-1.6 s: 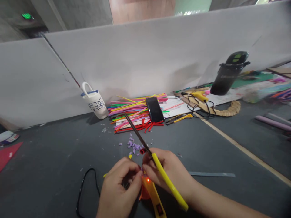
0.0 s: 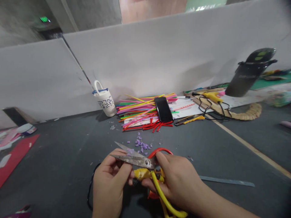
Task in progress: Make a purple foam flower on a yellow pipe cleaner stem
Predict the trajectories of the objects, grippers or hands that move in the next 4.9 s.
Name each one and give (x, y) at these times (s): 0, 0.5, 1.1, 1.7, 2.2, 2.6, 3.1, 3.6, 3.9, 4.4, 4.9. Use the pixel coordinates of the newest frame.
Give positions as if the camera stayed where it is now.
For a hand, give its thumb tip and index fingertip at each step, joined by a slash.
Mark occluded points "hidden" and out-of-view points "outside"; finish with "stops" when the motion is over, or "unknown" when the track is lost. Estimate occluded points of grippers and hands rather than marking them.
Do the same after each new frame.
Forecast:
scissors with yellow and red handles: (149, 164) (149, 164) (153, 157) (150, 161) (150, 162) (149, 163) (149, 164) (152, 158) (160, 151) (158, 153) (163, 152)
small purple foam piece: (130, 153) (129, 152) (130, 157) (130, 151) (131, 150) (131, 151) (131, 151) (130, 153) (143, 161) (155, 173) (151, 167)
left hand: (132, 159)/(129, 159) (131, 159)/(128, 160) (131, 157)/(131, 160) (129, 156)/(130, 157) (131, 157)/(131, 154) (131, 158)/(131, 155) (131, 156)/(131, 156) (130, 155)/(132, 155) (146, 163)/(146, 167) (150, 172)/(155, 178) (150, 166)/(152, 175)
right hand: (141, 182)/(155, 167) (141, 182)/(154, 167) (144, 173)/(157, 166) (142, 182)/(155, 165) (141, 183)/(155, 167) (141, 180)/(153, 166) (141, 181)/(155, 169) (145, 175)/(157, 164) (154, 165)/(155, 169) (159, 173)/(160, 172) (159, 166)/(159, 169)

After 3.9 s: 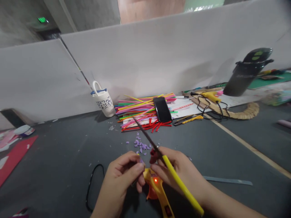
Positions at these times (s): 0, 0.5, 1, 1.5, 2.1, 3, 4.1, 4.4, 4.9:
scissors with yellow and red handles: (158, 151) (156, 153) (161, 152) (159, 152) (148, 162) (148, 164) (150, 157) (148, 161) (148, 162)
small purple foam piece: (141, 162) (153, 173) (149, 167) (148, 168) (130, 150) (129, 151) (126, 154) (129, 149) (129, 149)
left hand: (144, 164)/(144, 168) (149, 172)/(153, 179) (148, 166)/(151, 175) (149, 167)/(149, 172) (132, 157)/(129, 155) (131, 157)/(128, 155) (127, 156)/(126, 157) (129, 156)/(129, 156) (128, 156)/(129, 157)
right hand: (153, 165)/(153, 169) (157, 173)/(158, 172) (157, 167)/(157, 169) (151, 168)/(156, 170) (141, 182)/(152, 164) (141, 180)/(153, 168) (143, 172)/(158, 168) (142, 180)/(154, 166) (141, 183)/(154, 167)

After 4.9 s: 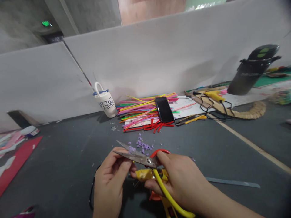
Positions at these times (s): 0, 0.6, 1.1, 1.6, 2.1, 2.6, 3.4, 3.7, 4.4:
right hand: (144, 184)/(156, 167) (144, 180)/(156, 166) (145, 179)/(157, 168) (144, 184)/(156, 168) (146, 176)/(160, 169) (145, 180)/(156, 166) (144, 185)/(156, 168) (144, 186)/(157, 172) (144, 182)/(157, 170)

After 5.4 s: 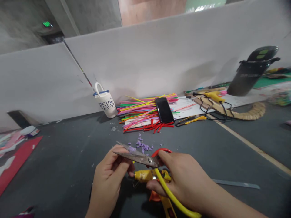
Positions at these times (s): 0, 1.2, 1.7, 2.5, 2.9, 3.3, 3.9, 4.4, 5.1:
scissors with yellow and red handles: (151, 162) (151, 161) (157, 154) (158, 153) (164, 153) (157, 154) (151, 164) stops
small purple foam piece: (132, 150) (133, 150) (135, 158) (145, 165) (151, 168) (143, 162) (132, 152) stops
left hand: (129, 156)/(133, 161) (130, 158)/(134, 162) (135, 157)/(135, 159) (154, 175)/(158, 183) (152, 170)/(154, 177) (146, 164)/(143, 166) (132, 160)/(128, 160) stops
right hand: (146, 182)/(159, 169) (148, 176)/(162, 170) (153, 165)/(159, 168) (160, 174)/(162, 173) (156, 168)/(158, 173) (148, 175)/(153, 167) (143, 183)/(157, 169) (144, 180)/(156, 168) (144, 179)/(157, 169)

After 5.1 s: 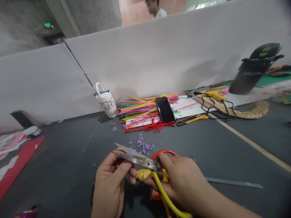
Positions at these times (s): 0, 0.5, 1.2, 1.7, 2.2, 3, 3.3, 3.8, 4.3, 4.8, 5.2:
scissors with yellow and red handles: (151, 164) (155, 159) (162, 153) (163, 154) (166, 155) (165, 157) (164, 157) (152, 162) stops
small purple foam piece: (132, 152) (130, 155) (151, 170) (154, 172) (154, 171) (156, 174) (157, 175) (132, 155) (132, 156) (132, 159) (132, 159)
left hand: (134, 159)/(130, 159) (133, 157)/(131, 157) (148, 171)/(152, 180) (149, 174)/(154, 182) (157, 171)/(155, 175) (157, 174)/(156, 177) (158, 175)/(156, 174) (136, 157)/(132, 157) (137, 159)/(132, 157) (136, 158)/(132, 155) (136, 157)/(133, 158)
right hand: (145, 179)/(158, 168) (147, 172)/(161, 171) (157, 169)/(158, 171) (158, 168)/(160, 170) (156, 168)/(157, 172) (160, 171)/(160, 174) (159, 170)/(160, 173) (143, 185)/(155, 166) (143, 183)/(156, 166) (143, 182)/(156, 167) (144, 180)/(156, 167)

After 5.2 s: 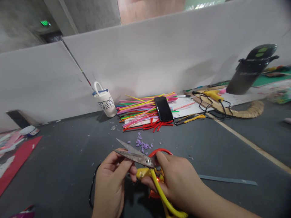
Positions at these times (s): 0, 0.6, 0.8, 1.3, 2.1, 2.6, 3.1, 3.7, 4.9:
scissors with yellow and red handles: (149, 162) (148, 162) (149, 159) (150, 160) (149, 160) (149, 160) (150, 159) (167, 143) (166, 141)
small purple foam piece: (130, 158) (129, 157) (129, 154) (131, 158) hidden hidden (134, 157) (149, 166) (149, 165)
left hand: (134, 156)/(132, 157) (131, 155)/(130, 155) (129, 155)/(128, 156) (132, 156)/(132, 156) (134, 156)/(132, 156) (133, 158)/(131, 157) (134, 157)/(132, 159) (148, 168)/(150, 179) (152, 166)/(149, 171)
right hand: (142, 179)/(154, 165) (142, 175)/(156, 166) (144, 171)/(159, 167) (144, 174)/(157, 164) (145, 174)/(157, 165) (144, 174)/(156, 163) (148, 169)/(159, 167) (158, 153)/(160, 160) (155, 155)/(160, 163)

